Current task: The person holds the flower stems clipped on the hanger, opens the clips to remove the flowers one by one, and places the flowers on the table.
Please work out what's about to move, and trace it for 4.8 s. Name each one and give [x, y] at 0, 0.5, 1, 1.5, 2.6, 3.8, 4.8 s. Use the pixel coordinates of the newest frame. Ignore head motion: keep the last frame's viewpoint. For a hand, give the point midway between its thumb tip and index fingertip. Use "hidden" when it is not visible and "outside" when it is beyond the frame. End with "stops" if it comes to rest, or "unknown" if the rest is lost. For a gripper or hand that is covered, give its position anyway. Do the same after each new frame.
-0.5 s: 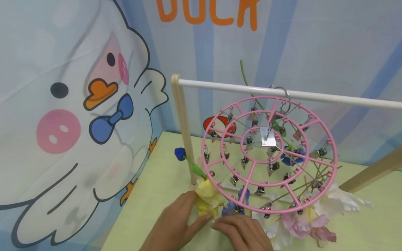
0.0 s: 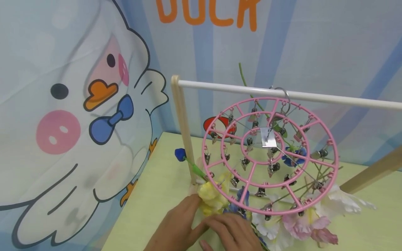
pink round clip hanger: [269, 152] [270, 152] [268, 151] [268, 151] [263, 151] [259, 153] [260, 152]
blue tulip with green stem: [197, 170] [197, 170] [197, 170] [197, 170] [197, 170] [182, 190] [180, 190]
yellow artificial flower: [214, 195] [217, 193] [208, 224] stops
left hand: [208, 203] [205, 208] [213, 208] [215, 213] [207, 204] [197, 186] [196, 185]
right hand: [200, 223] [192, 206] [204, 192] [210, 184] [210, 190] [206, 194] [203, 186]

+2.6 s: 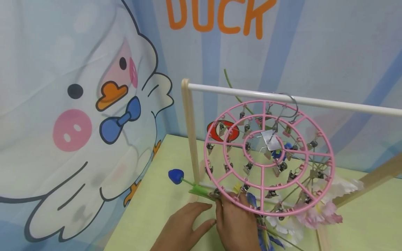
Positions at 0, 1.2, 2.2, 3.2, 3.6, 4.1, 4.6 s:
blue tulip with green stem: [200, 190] [195, 195] [193, 195] [193, 197] [194, 198] [190, 198] [175, 194]
left hand: [213, 207] [203, 190] [202, 189] [203, 191] [203, 193] [197, 190] [182, 186]

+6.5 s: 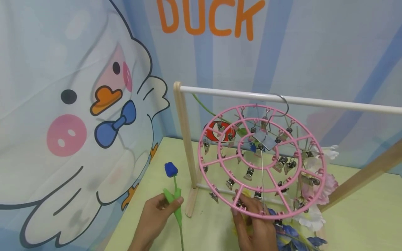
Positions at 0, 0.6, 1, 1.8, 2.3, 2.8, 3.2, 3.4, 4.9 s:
blue tulip with green stem: [177, 205] [191, 208] [197, 210] [199, 212] [198, 213] [198, 215] [202, 217] [202, 216] [209, 212]
left hand: [184, 192] [195, 209] [197, 212] [200, 213] [199, 212] [199, 213] [200, 215] [200, 216] [201, 198]
right hand: [232, 195] [231, 197] [232, 201] [234, 201] [236, 204] [240, 208] [258, 216] [268, 215] [267, 204]

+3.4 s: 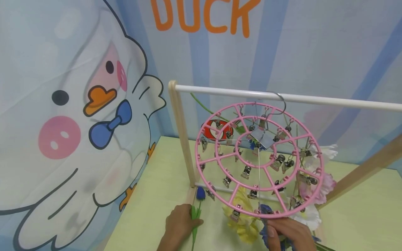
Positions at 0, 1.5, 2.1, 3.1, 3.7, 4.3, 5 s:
yellow artificial flower: [242, 215] [242, 215] [242, 215] [242, 215] [242, 215] [242, 215] [234, 211]
left hand: [198, 213] [199, 195] [206, 194] [221, 215] [228, 221] [239, 228] [240, 230]
right hand: [265, 214] [264, 203] [264, 205] [262, 205] [262, 205] [260, 206] [251, 206]

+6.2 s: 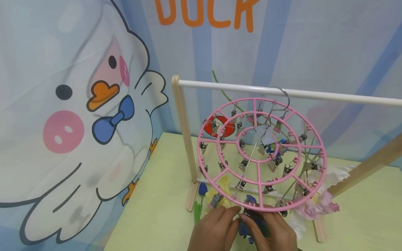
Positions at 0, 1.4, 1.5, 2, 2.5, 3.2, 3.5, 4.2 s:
yellow artificial flower: [218, 198] [219, 200] [219, 200] [216, 202] [212, 203] [203, 203] [199, 200] [192, 201]
left hand: [237, 209] [237, 212] [237, 213] [237, 214] [234, 215] [221, 215] [217, 213] [208, 211]
right hand: [241, 203] [243, 207] [243, 207] [244, 207] [247, 205] [250, 203] [252, 201] [254, 201]

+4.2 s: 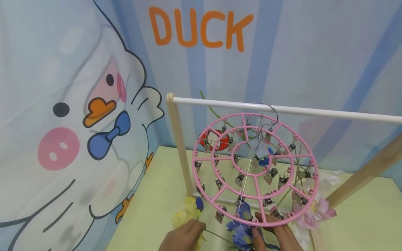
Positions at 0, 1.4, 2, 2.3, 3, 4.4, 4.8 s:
yellow artificial flower: [188, 215] [163, 214] [163, 214] [164, 214] [170, 211] [205, 207] [214, 208]
left hand: [205, 225] [182, 220] [183, 220] [185, 221] [189, 220] [209, 223] [212, 223]
right hand: [251, 213] [255, 214] [260, 215] [260, 215] [271, 225] [280, 223] [282, 223]

